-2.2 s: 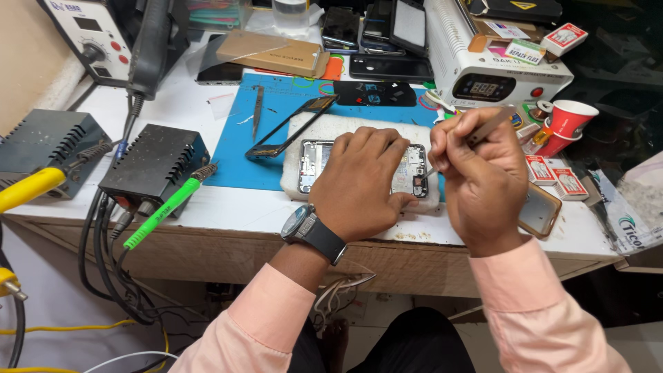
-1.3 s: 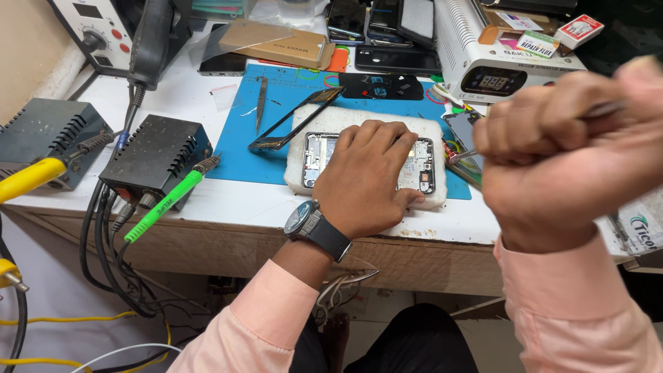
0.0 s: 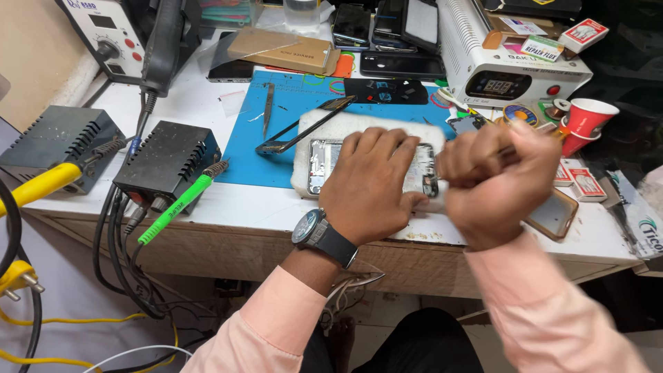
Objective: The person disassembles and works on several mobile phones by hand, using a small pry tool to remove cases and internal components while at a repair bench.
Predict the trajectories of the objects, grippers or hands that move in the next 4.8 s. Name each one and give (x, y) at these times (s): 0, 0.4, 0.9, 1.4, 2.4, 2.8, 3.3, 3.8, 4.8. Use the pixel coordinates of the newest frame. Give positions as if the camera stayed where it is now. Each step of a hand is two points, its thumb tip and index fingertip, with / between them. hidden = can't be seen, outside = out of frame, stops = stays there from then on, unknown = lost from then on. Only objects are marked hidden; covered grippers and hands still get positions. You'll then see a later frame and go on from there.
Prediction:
metal tweezers: (495, 155) (545, 137) (494, 149) (497, 149) (492, 161) (492, 161) (484, 160) (525, 150) (533, 133)
right hand: (549, 115)/(516, 177) (630, 88)/(569, 161) (545, 106)/(510, 167) (547, 89)/(532, 169) (492, 120)/(491, 181) (501, 132)/(494, 185) (499, 133)/(491, 173) (495, 119)/(492, 178) (506, 106)/(499, 157)

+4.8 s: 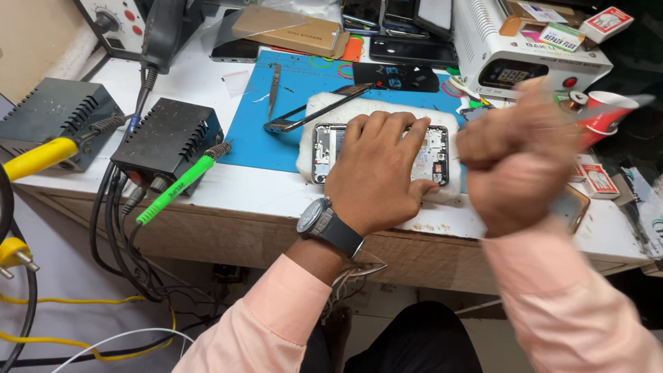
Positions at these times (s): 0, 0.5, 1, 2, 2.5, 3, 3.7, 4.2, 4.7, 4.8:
metal tweezers: (565, 120) (545, 115) (529, 111) (434, 102) stops
opened phone with cracked screen: (380, 155) (380, 155) (380, 155) (380, 155) (393, 160) (401, 122) (400, 100) (404, 84) (408, 90) (413, 92)
left hand: (434, 189)/(425, 121) (436, 189)/(429, 120) (428, 195)/(424, 128) (435, 201)/(429, 137) (444, 197)/(439, 131) (398, 43)/(449, 49) (357, 15)/(452, 40) outside/(451, 28) (409, 48)/(434, 34) (431, 82)/(441, 46)
right hand: (535, 90)/(522, 146) (638, 128)/(592, 185) (516, 108)/(520, 93) (492, 92)/(481, 81) (488, 108)/(479, 89) (436, 137)/(430, 132) (442, 142)/(435, 135) (437, 145)/(430, 139) (437, 146)/(439, 125) (437, 146)/(438, 124)

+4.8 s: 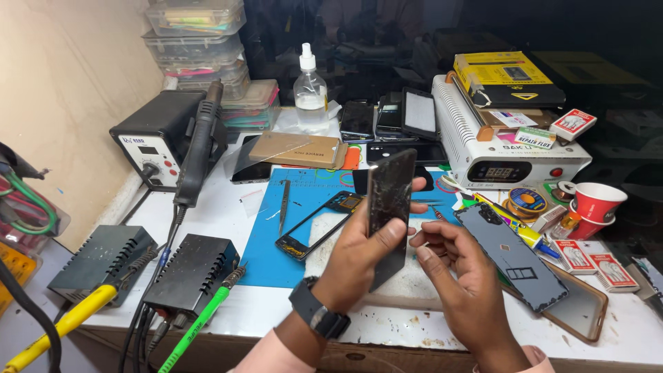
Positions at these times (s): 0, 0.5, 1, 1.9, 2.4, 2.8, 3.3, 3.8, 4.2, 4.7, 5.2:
opened phone with cracked screen: (390, 216) (441, 213) (425, 239) (312, 136) (308, 162) (301, 182) stops
left hand: (397, 219)/(407, 176) (440, 255)/(419, 177) (386, 263)/(374, 204) (294, 163)/(293, 150) (298, 174)/(296, 163) (296, 182)/(292, 174) (362, 150)/(352, 143) (377, 130)/(360, 116) (356, 119)/(349, 110) (347, 96)/(341, 86) (349, 87)/(344, 82)
right hand: (423, 252)/(423, 229) (421, 267)/(429, 222) (414, 266)/(413, 251) (415, 256)/(410, 249) (416, 257)/(411, 252) (415, 258)/(410, 253) (416, 256)/(413, 253) (404, 261)/(405, 257) (407, 259)/(406, 257) stops

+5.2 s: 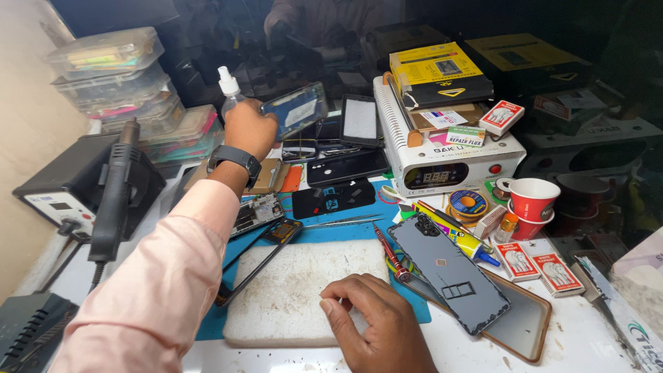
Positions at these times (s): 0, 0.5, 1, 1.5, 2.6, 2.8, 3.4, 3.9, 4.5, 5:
blue phone with white label: (293, 112) (322, 117) (317, 123) (315, 118) (322, 222) (320, 233) (304, 245) (302, 249) (300, 251) (298, 253)
left hand: (269, 115)/(266, 109) (278, 126)/(288, 122) (266, 132)/(277, 123) (273, 126)/(280, 113) (309, 293)/(303, 267) (313, 290)/(305, 264) (301, 296)/(295, 283) (299, 298)/(291, 289) (299, 301)/(291, 291) (301, 304)/(291, 296)
right hand: (327, 303)/(330, 302) (328, 305)/(329, 300) (329, 306)/(331, 305) (330, 306)/(330, 302) (332, 267)/(328, 245) (326, 270)/(322, 250) (324, 278)/(324, 249) (316, 283)/(321, 253) (313, 286)/(320, 255) (313, 289)/(318, 262)

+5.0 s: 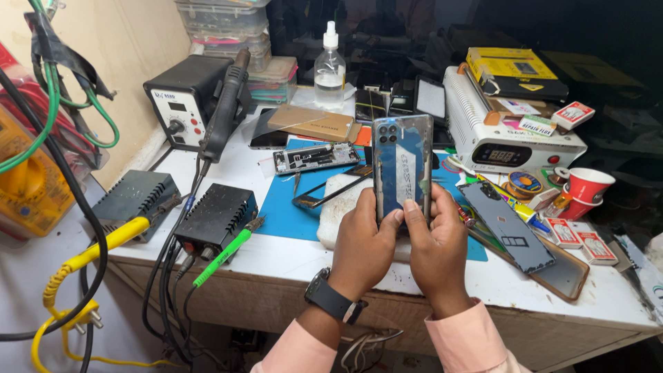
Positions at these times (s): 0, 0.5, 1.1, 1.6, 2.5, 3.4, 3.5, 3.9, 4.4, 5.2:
black plastic phone midframe: (334, 189) (334, 189) (334, 189) (334, 189) (334, 189) (334, 189) (334, 189) (334, 189) (334, 173) (346, 119)
blue phone with white label: (403, 172) (407, 174) (406, 171) (404, 171) (417, 180) (420, 175) (425, 175) (430, 178) (433, 178) (406, 187)
left hand: (399, 210)/(389, 204) (401, 210)/(390, 204) (400, 209)/(391, 204) (401, 210)/(391, 204) (410, 132)/(402, 119) (402, 195)/(406, 188) (396, 192)/(403, 193) (360, 197)/(360, 189) (327, 184)/(332, 177) (333, 171)/(340, 157)
right hand: (409, 202)/(413, 185) (409, 203)/(415, 184) (410, 203)/(413, 184) (410, 202)/(413, 184) (412, 207)/(415, 188) (422, 203)/(423, 184) (425, 203)/(426, 184) (430, 203)/(431, 186) (428, 203)/(430, 186) (412, 200)/(411, 179)

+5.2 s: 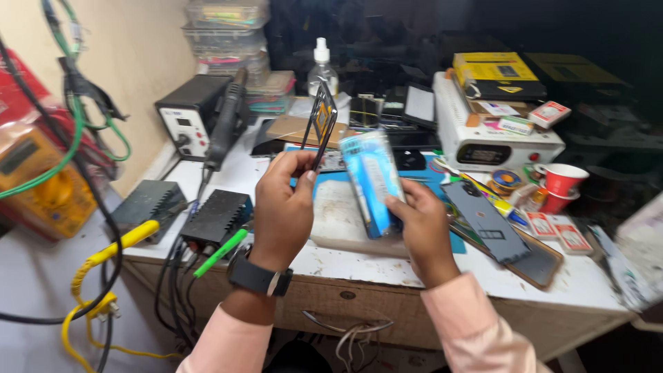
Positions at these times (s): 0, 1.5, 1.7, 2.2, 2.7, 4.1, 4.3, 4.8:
black plastic phone midframe: (319, 126) (360, 199) (319, 178) (334, 234) (327, 237) outside outside hidden
grey-blue phone back cover: (484, 221) (474, 204) (476, 191) (356, 209) (355, 225) outside outside hidden
blue phone with white label: (373, 183) (357, 209) stops
left hand: (311, 172)/(316, 160) (344, 214)/(361, 204) (339, 194)/(348, 183) (350, 241)/(360, 232) (349, 259)/(359, 243) (341, 275)/(353, 255) (339, 285)/(351, 260) (334, 244)/(331, 217)
right hand: (391, 197)/(391, 178) (481, 237)/(511, 199) (477, 222)/(512, 183) (369, 236)/(380, 190) (374, 255)/(375, 204) outside (615, 371)/(639, 325) (545, 320)/(552, 289)

